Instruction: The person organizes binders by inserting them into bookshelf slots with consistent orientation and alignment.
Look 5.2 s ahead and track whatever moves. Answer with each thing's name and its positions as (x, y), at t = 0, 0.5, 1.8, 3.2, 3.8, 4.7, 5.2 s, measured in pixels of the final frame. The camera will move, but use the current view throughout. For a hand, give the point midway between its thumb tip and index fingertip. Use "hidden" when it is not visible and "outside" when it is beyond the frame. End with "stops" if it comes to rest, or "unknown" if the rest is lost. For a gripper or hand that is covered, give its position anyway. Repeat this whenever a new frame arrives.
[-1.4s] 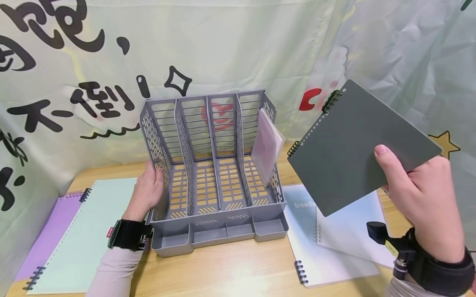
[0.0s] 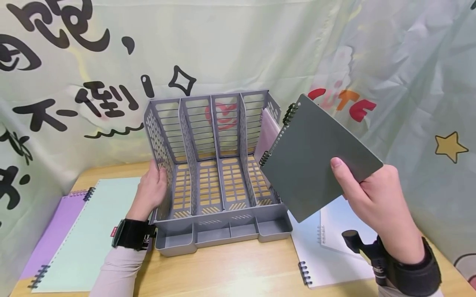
dark gray spiral notebook: (315, 158) (293, 155) (281, 145) (264, 151) (262, 149) stops
right hand: (341, 170) (317, 166) (304, 153) (280, 154) (277, 152) (271, 153) (271, 152)

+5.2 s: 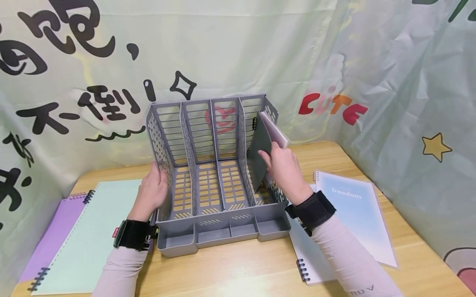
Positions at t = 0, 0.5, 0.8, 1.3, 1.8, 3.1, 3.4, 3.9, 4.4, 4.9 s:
right hand: (269, 153) (271, 161) (273, 163) (278, 163) (281, 163) (281, 166) (281, 166) (280, 168) (284, 166) (294, 166)

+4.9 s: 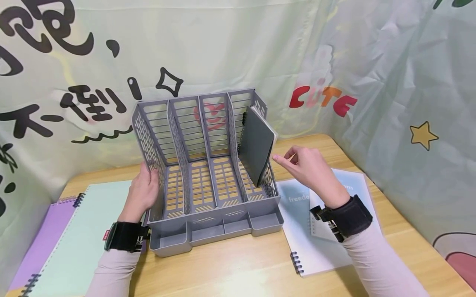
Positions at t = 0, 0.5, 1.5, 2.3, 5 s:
light blue freedom notebook with white rings: (353, 188) (353, 188) (338, 208) (346, 206) (331, 202)
right hand: (285, 161) (302, 164) (329, 169) (353, 183) (351, 193)

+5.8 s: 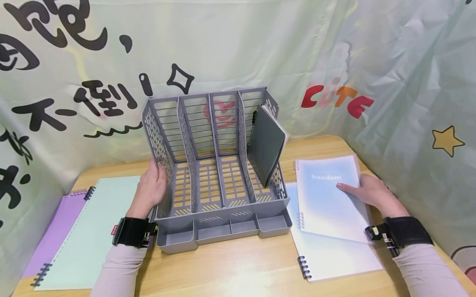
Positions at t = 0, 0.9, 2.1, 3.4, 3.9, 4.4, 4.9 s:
light blue freedom notebook with white rings: (332, 198) (327, 192) (329, 183) (336, 172) (343, 169) (348, 167) (356, 163)
right hand: (353, 184) (351, 172) (359, 160) (365, 152) (374, 149) (381, 147) (391, 144)

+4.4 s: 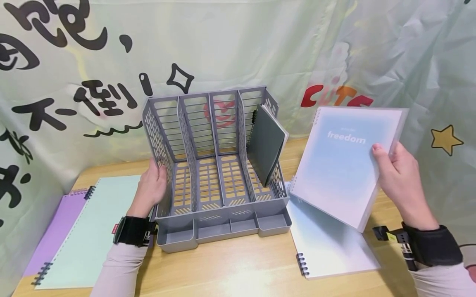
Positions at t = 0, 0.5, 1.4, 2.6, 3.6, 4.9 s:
light blue freedom notebook with white rings: (347, 166) (355, 162) (361, 157) (314, 157) (277, 150) (255, 140)
right hand: (380, 146) (390, 143) (400, 137) (350, 144) (301, 132) (276, 132)

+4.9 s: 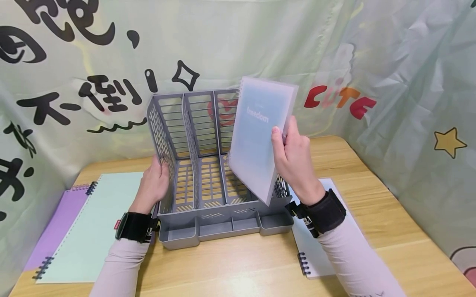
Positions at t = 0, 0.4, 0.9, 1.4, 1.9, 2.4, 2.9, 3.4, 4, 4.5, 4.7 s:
light blue freedom notebook with white rings: (260, 138) (257, 136) (253, 134) (250, 134) (249, 135) (247, 135) (245, 139) stops
right hand: (281, 130) (274, 129) (270, 127) (267, 134) (265, 142) (262, 146) (262, 149) (261, 153) (263, 158) stops

